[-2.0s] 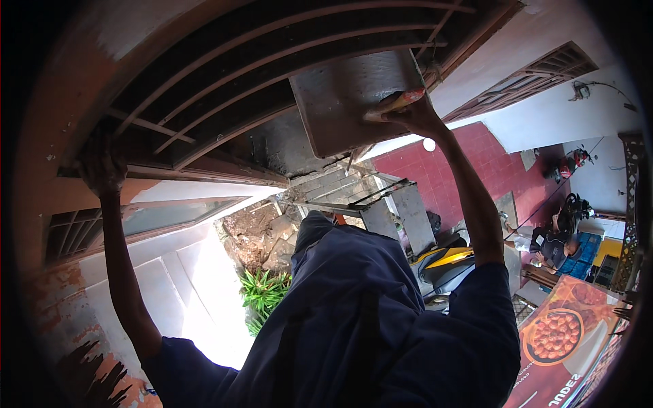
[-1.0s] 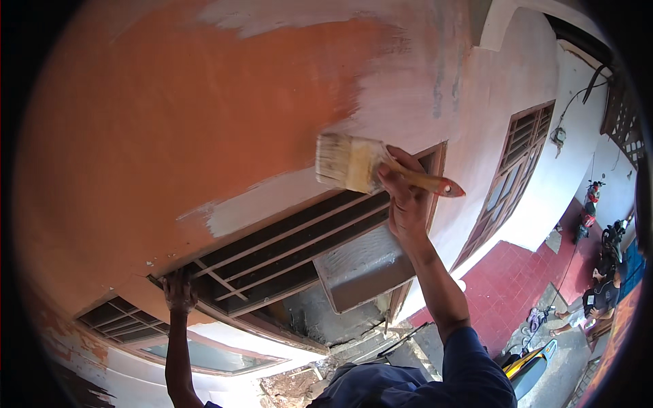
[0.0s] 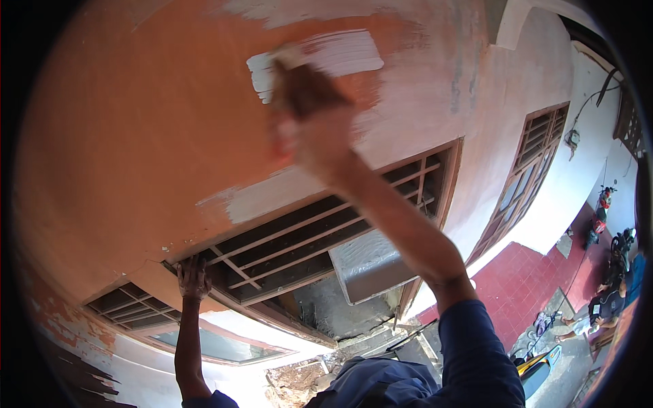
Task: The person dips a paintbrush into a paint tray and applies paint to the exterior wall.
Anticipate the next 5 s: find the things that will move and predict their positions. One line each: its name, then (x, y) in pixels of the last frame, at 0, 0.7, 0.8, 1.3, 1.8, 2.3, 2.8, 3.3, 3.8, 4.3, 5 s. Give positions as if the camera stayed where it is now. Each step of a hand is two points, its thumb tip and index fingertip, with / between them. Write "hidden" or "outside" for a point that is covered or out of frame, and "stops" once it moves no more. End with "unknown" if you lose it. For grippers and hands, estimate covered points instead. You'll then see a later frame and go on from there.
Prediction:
wide paintbrush with red-tipped wooden handle: (286, 97) (462, 50) (409, 52) (491, 62) (440, 53) (224, 62) (405, 30) (449, 19) (248, 76) (487, 64) (210, 179)
right hand: (278, 109)/(279, 64) (448, 38)/(453, 32) (396, 43)/(398, 34) (478, 50)/(483, 43) (420, 46)/(425, 35) (231, 80)/(224, 62) (400, 23)/(405, 8) (440, 10)/(442, 2) (247, 93)/(244, 68) (479, 57)/(483, 54) (233, 184)/(217, 158)

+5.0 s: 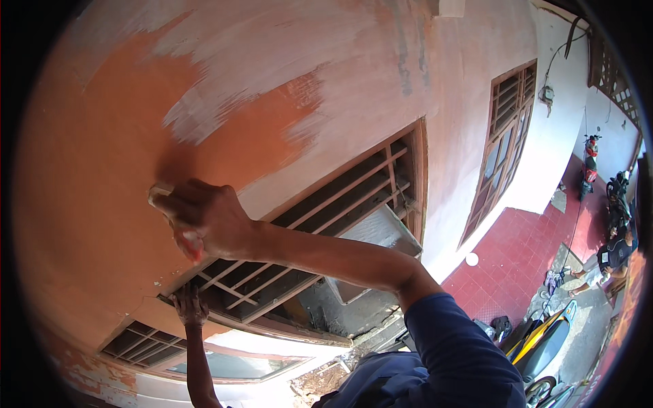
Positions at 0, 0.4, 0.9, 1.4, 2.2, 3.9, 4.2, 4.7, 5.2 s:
wide paintbrush with red-tipped wooden handle: (173, 214) (372, 52) (202, 85) (219, 90) (270, 150) (436, 25) (290, 22) (338, 36) (228, 256)
right hand: (196, 214)/(174, 194) (349, 47)/(353, 29) (192, 98)/(192, 81) (225, 81)/(214, 68) (273, 142)/(265, 127) (415, 15)/(416, 11) (286, 30)/(285, 6) (317, 29)/(316, 18) (229, 259)/(215, 241)

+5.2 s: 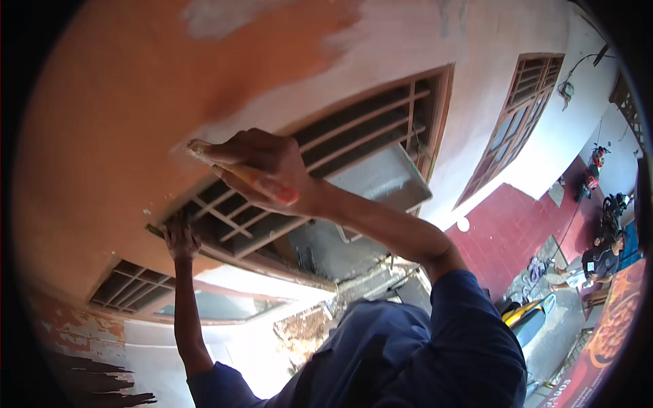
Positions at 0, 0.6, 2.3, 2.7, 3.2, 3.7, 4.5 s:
wide paintbrush with red-tipped wooden handle: (235, 168) (393, 190) (401, 188) (262, 129) (388, 57) (202, 157) (385, 69)
right hand: (235, 172)/(221, 149) (391, 199)/(388, 191) (415, 187)/(406, 178) (254, 131)/(257, 104) (375, 50)/(385, 34) (195, 148)/(187, 126) (363, 66)/(365, 51)

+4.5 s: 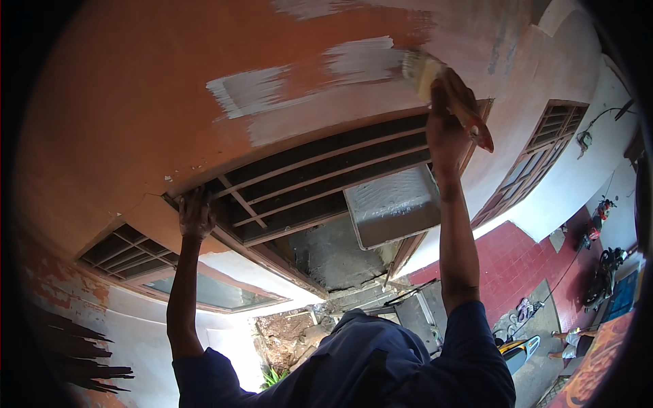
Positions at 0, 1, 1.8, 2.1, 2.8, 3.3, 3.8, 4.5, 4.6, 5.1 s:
wide paintbrush with red-tipped wooden handle: (447, 94) (379, 80) (315, 66) (455, 43) (467, 41) (355, 99) (493, 46) (510, 32) (478, 22) (480, 52)
right hand: (427, 86)/(433, 73) (372, 78)/(377, 59) (322, 64)/(323, 39) (447, 31)/(448, 21) (460, 33)/(460, 25) (360, 90)/(360, 70) (478, 34)/(485, 26) (492, 18)/(495, 11) (469, 16)/(475, 4) (476, 45)/(477, 34)

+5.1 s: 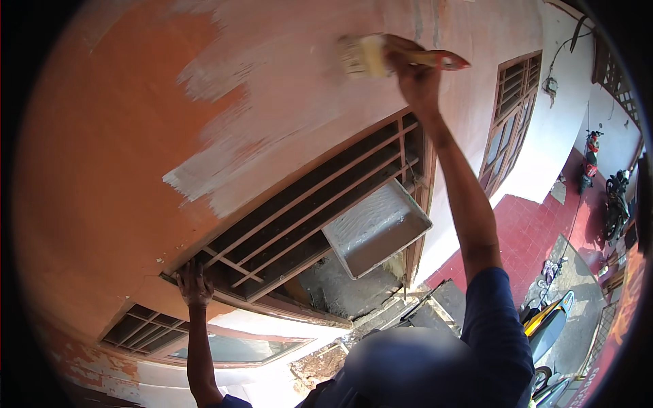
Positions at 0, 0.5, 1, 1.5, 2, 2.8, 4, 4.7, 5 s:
wide paintbrush with red-tipped wooden handle: (394, 56) (248, 153) (289, 171) (368, 133) (327, 178) (239, 237) (290, 219) (347, 171) (383, 136)
right hand: (387, 51)/(385, 38) (249, 161)/(242, 131) (287, 178)/(282, 159) (357, 141)/(370, 113) (323, 188)/(321, 173) (237, 240)/(229, 222) (292, 218)/(288, 214) (343, 170)/(349, 153) (377, 135)/(378, 120)

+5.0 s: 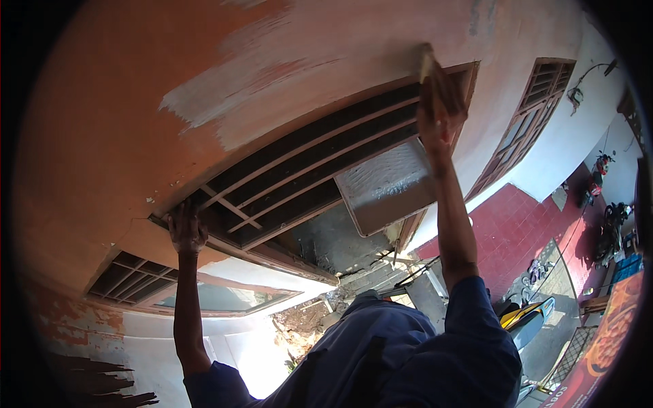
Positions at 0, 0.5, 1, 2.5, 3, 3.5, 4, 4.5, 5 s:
wide paintbrush with red-tipped wooden handle: (433, 87) (442, 91) (450, 95) (217, 190) (419, 82) (359, 174) (407, 181) (407, 186) (409, 188)
right hand: (425, 85)/(430, 69) (439, 85)/(442, 72) (452, 86)/(458, 72) (218, 188)/(200, 171) (395, 68)/(393, 48) (337, 178)/(343, 155) (403, 187)/(402, 179) (403, 196)/(403, 187) (402, 198)/(402, 190)

